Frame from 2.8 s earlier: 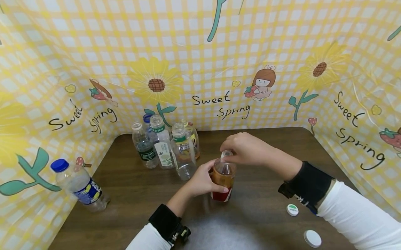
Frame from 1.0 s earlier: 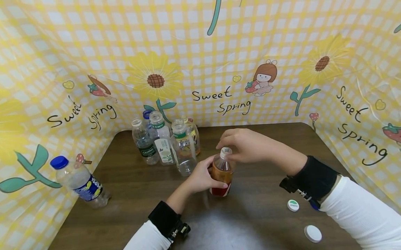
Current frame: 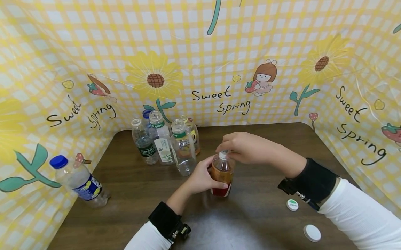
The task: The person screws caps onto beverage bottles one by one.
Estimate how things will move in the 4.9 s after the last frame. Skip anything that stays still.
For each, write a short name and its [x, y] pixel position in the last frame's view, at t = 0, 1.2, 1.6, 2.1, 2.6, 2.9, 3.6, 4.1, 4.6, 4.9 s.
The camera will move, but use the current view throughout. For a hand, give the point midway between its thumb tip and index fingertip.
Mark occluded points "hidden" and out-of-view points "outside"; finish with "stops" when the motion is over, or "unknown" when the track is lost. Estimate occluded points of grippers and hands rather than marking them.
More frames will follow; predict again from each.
amber and red labeled tea bottle: [221, 176] [219, 173] [218, 173] [217, 175] [206, 183] [183, 189] [130, 174] [122, 165] [119, 165] [119, 164]
small white bottle cap: [223, 154] [221, 152] [218, 151] [217, 155] [204, 163] [179, 169] [119, 157] [110, 148] [107, 148] [106, 147]
left hand: [220, 170] [216, 167] [214, 167] [213, 170] [202, 176] [180, 182] [125, 169] [116, 159] [111, 161] [111, 161]
right hand: [216, 154] [228, 148] [241, 161] [241, 177] [242, 181] [242, 182] [241, 183] [243, 184] stops

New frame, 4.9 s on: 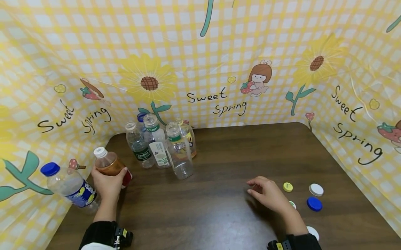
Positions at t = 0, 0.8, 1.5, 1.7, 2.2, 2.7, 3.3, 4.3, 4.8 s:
clear bottle with green neck band: [179, 153] [179, 153] [179, 153] [179, 153] [180, 152] [180, 153] [180, 153] [183, 155] [189, 159]
left hand: [106, 165] [99, 152] [160, 154] [165, 150] [171, 142] [173, 143] [173, 143] [177, 147] [183, 150]

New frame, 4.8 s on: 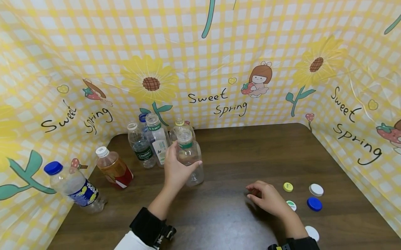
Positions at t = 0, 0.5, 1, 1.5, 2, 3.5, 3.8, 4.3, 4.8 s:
clear bottle with green neck band: [190, 159] [200, 166] [211, 174] stops
wide white bottle cap: [316, 190] [316, 190] [316, 190] [316, 190] hidden [312, 187] [307, 182] [298, 175] [289, 167]
left hand: [184, 150] [195, 158] [207, 166] unknown
right hand: [240, 192] [240, 192] [239, 192] [243, 188] [273, 170] [301, 182] [301, 184] [301, 184] [278, 169]

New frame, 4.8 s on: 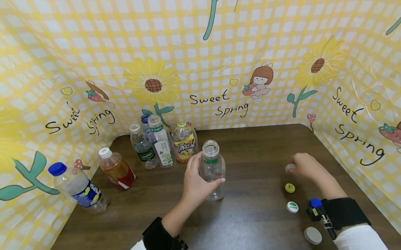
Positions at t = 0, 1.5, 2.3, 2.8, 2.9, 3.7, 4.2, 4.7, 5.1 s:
clear bottle with green neck band: [213, 172] [218, 175] [220, 174] [219, 176] [219, 176] [220, 175] [219, 176] stops
wide white bottle cap: [291, 168] [218, 147] [220, 146] [219, 148] stops
left hand: [208, 165] [215, 166] [217, 165] stops
right hand: [280, 169] [208, 148] [212, 148] [207, 146] [211, 149] stops

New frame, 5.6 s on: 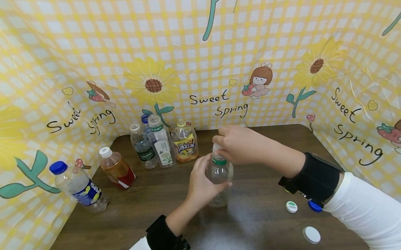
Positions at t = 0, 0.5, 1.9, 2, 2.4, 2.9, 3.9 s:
clear bottle with green neck band: [219, 177] [216, 175] [212, 173] [210, 173] [207, 175] [197, 175] [129, 185]
wide white bottle cap: [219, 149] [217, 146] [210, 144] [208, 145] [206, 147] [193, 148] [113, 158]
left hand: [217, 167] [214, 165] [207, 164] [206, 164] [204, 166] [192, 165] [121, 175]
right hand: [212, 149] [214, 142] [238, 176] [238, 178] [239, 181] [239, 184] [241, 186]

